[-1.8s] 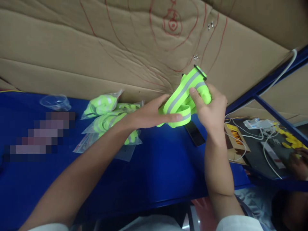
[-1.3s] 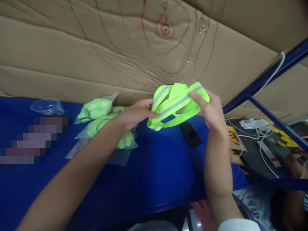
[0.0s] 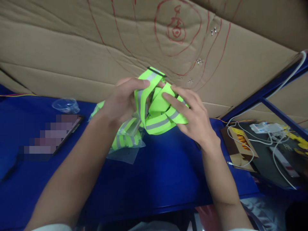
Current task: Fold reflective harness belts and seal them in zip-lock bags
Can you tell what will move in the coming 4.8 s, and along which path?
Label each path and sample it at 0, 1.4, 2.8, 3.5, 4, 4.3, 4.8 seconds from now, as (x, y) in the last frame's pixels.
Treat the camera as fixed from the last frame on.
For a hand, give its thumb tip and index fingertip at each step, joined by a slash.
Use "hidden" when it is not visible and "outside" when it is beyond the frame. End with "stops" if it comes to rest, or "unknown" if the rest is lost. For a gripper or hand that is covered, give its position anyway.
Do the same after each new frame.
neon green reflective harness belt: (158, 104) (174, 111) (188, 104) (189, 105) (188, 106) (182, 103) (172, 103)
left hand: (153, 83)/(160, 86) (177, 114)/(172, 78) (188, 136)/(188, 130) (192, 130)/(190, 123) (176, 114)/(178, 106) (184, 114)/(182, 94) (185, 101)/(168, 87)
right hand: (174, 115)/(161, 95) (181, 113)/(179, 87) (190, 94)/(191, 91) (188, 103)/(193, 87) (195, 94)/(190, 98) (188, 93)/(184, 95) (182, 93)/(181, 93)

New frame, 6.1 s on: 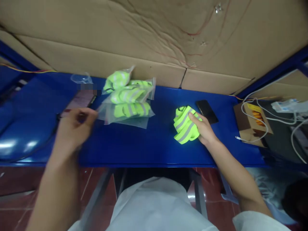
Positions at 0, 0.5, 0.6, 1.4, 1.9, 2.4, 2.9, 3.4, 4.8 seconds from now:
neon green reflective harness belt: (187, 124) (187, 123) (187, 122) (183, 132) (181, 134) (179, 138) (179, 140) (184, 136) (188, 126)
clear zip-lock bag: (104, 112) (159, 83) (161, 96) (171, 101) (176, 110) (175, 109) (175, 107) (169, 104) (162, 104)
left hand: (97, 113)/(96, 114) (166, 114)/(165, 112) (168, 116)/(167, 115) (170, 118)/(170, 120) (172, 123)/(171, 129) (173, 119)/(173, 124) (165, 117)/(171, 112) (163, 114)/(166, 108) (176, 133)/(187, 106)

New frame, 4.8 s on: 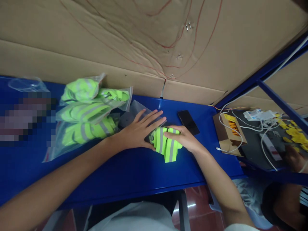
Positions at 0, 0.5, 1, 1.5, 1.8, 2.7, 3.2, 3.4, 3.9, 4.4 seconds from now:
neon green reflective harness belt: (166, 142) (169, 139) (170, 136) (171, 136) (171, 135) (169, 138) stops
left hand: (155, 150)/(165, 119) (153, 150)/(166, 122) (162, 150)/(167, 119) (160, 145)/(168, 117) (162, 143)/(170, 120) (161, 147)/(171, 124) (158, 144)/(170, 118) (162, 150)/(174, 121) (161, 142)/(171, 122) (161, 144)/(177, 122)
right hand: (163, 133)/(162, 132) (165, 129)/(167, 129) (167, 125)/(171, 129) (169, 123)/(172, 124) (170, 123)/(171, 123) (164, 132)/(169, 125) (163, 132)/(169, 130) (167, 132)/(168, 126) (165, 131)/(168, 130) (168, 128)/(168, 126)

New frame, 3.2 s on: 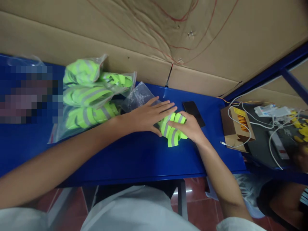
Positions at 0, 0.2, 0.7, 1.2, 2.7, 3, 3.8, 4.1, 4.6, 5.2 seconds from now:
neon green reflective harness belt: (173, 128) (177, 129) (172, 129) (175, 128) (175, 123) (173, 124) (169, 121) (166, 127) (164, 126) (151, 122)
clear zip-lock bag: (141, 104) (143, 106) (142, 110) (141, 109) (132, 95) (135, 100) (136, 104) (137, 111) (141, 111) (147, 117)
left hand: (162, 134)/(176, 109) (166, 140)/(179, 112) (165, 133)/(177, 112) (165, 134)/(183, 112) (165, 117)/(192, 109) (165, 126)/(184, 102) (161, 119)/(177, 102) (160, 131)/(173, 106) (164, 127)/(181, 110) (167, 132)/(186, 117)
right hand: (167, 123)/(174, 121) (171, 123)/(173, 116) (170, 122)/(173, 120) (173, 118)/(173, 117) (176, 116)/(172, 109) (173, 117)/(171, 108) (178, 113)/(177, 107) (170, 116)/(169, 115) (167, 120)/(172, 116) (166, 122)/(176, 118)

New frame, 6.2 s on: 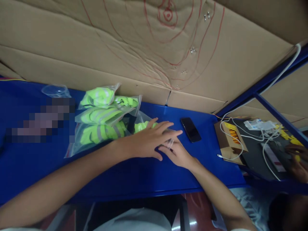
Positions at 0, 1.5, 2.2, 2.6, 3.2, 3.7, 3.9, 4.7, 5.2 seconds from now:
neon green reflective harness belt: (148, 131) (150, 164) (144, 169) (138, 174) (138, 174) (144, 166) (142, 167) (142, 164) (144, 163)
clear zip-lock bag: (148, 128) (147, 164) (141, 168) (137, 172) (136, 172) (143, 164) (140, 165) (141, 162) (143, 161)
left hand: (163, 153)/(181, 131) (148, 140)/(151, 134) (153, 153)/(152, 141) (153, 151)/(151, 140) (151, 155)/(149, 143) (151, 145)/(151, 141) (151, 146)/(152, 147) (148, 138)/(150, 144) (148, 137)/(148, 141)
right hand: (160, 151)/(154, 143) (161, 147)/(158, 144) (158, 151)/(152, 148) (156, 162)/(152, 162) (159, 158)/(166, 159) (159, 148)/(168, 152) (160, 149)/(163, 153) (161, 145)/(165, 148) (161, 146)/(164, 147)

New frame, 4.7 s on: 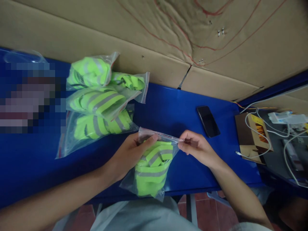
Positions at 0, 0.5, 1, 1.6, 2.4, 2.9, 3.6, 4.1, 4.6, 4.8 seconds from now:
neon green reflective harness belt: (153, 168) (156, 167) (159, 170) (159, 170) (158, 171) (160, 170) (159, 169) (158, 174) (158, 177) (156, 182)
clear zip-lock bag: (152, 165) (154, 164) (157, 167) (157, 167) (156, 169) (158, 167) (157, 168) (155, 172) (155, 175) (154, 180)
left hand: (161, 135)/(161, 140) (161, 134)/(158, 136) (162, 137)/(162, 138) (162, 137)/(161, 139) (161, 137)/(162, 140) (161, 134)/(165, 139) (160, 136)/(165, 133) (162, 139)/(169, 137) (166, 143)/(169, 149) (166, 143)/(164, 154)
right hand: (176, 144)/(180, 146) (177, 144)/(180, 146) (176, 143)/(180, 146) (176, 144)/(178, 147) (176, 145)/(178, 148) (174, 145)/(175, 146) (172, 145)/(173, 146) (172, 146)/(173, 148) (170, 146)/(173, 149) (167, 150)/(171, 152)

